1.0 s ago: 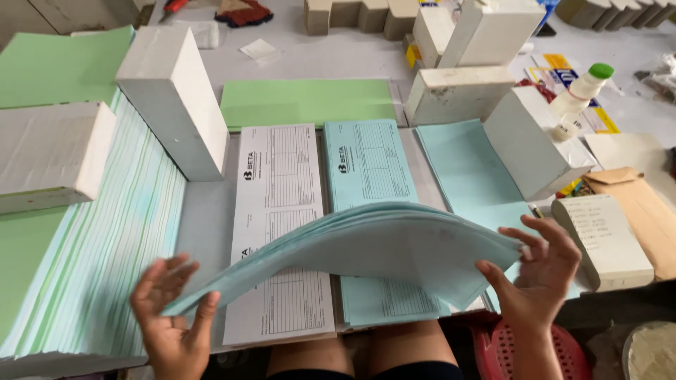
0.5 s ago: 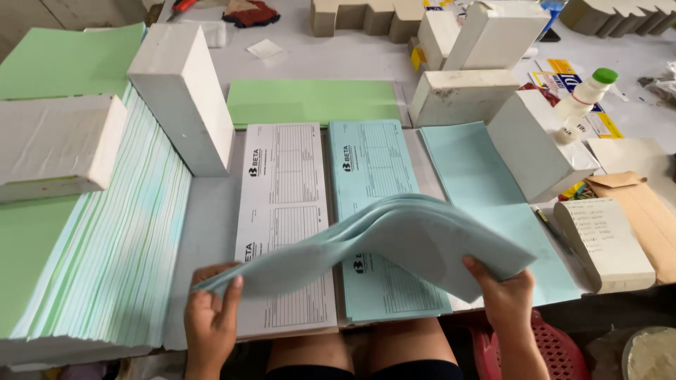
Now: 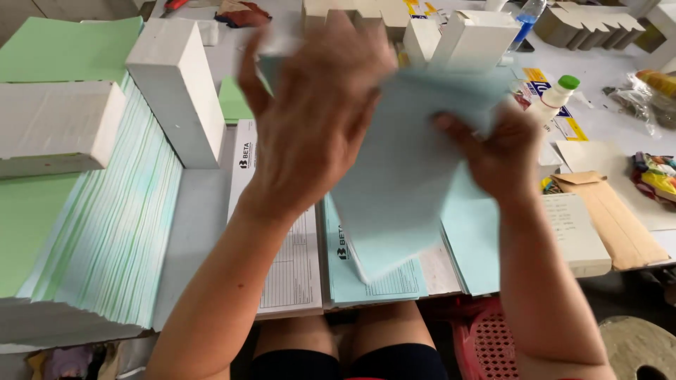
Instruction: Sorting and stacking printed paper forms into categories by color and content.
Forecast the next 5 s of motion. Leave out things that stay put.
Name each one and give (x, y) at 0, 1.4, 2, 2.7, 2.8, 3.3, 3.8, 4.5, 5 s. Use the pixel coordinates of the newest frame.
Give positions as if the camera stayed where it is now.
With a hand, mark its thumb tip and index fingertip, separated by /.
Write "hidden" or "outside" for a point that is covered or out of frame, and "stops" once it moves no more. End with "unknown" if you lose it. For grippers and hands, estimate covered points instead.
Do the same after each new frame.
bundle of light blue paper forms: (396, 169) (417, 140) (470, 206) (472, 205) (475, 201) (464, 202) (502, 179) (341, 273) (331, 278)
left hand: (383, 106)/(383, 80) (368, 178)/(358, 158) (449, 201)/(439, 193) (487, 223)/(468, 186) (504, 277)/(509, 245) (450, 339)/(474, 327) (440, 263)/(465, 256) (291, 300)/(251, 261) (279, 292)/(235, 263)
right hand: (440, 130)/(446, 111) (436, 176)/(460, 156) (554, 241)/(593, 228) (510, 287)/(517, 273) (506, 282)/(528, 263) (514, 252)/(510, 245) (552, 268)/(561, 242) (410, 276)/(426, 241) (413, 267)/(417, 240)

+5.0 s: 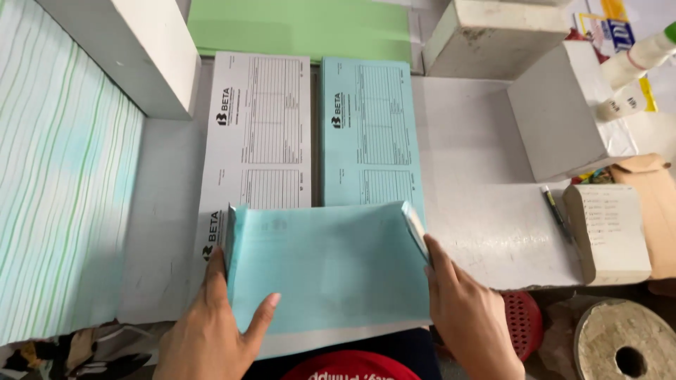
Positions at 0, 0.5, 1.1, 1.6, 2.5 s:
bundle of light blue paper forms: (327, 277) (332, 270) (332, 254) (337, 267) (348, 261)
left hand: (264, 292)/(210, 251) (220, 277)/(205, 253) (171, 277)/(174, 262) (174, 300)/(169, 247) (241, 242)/(238, 217)
right hand: (427, 270)/(435, 235) (457, 251)/(455, 227) (503, 279)/(492, 245) (501, 279)/(497, 243) (444, 261)/(462, 229)

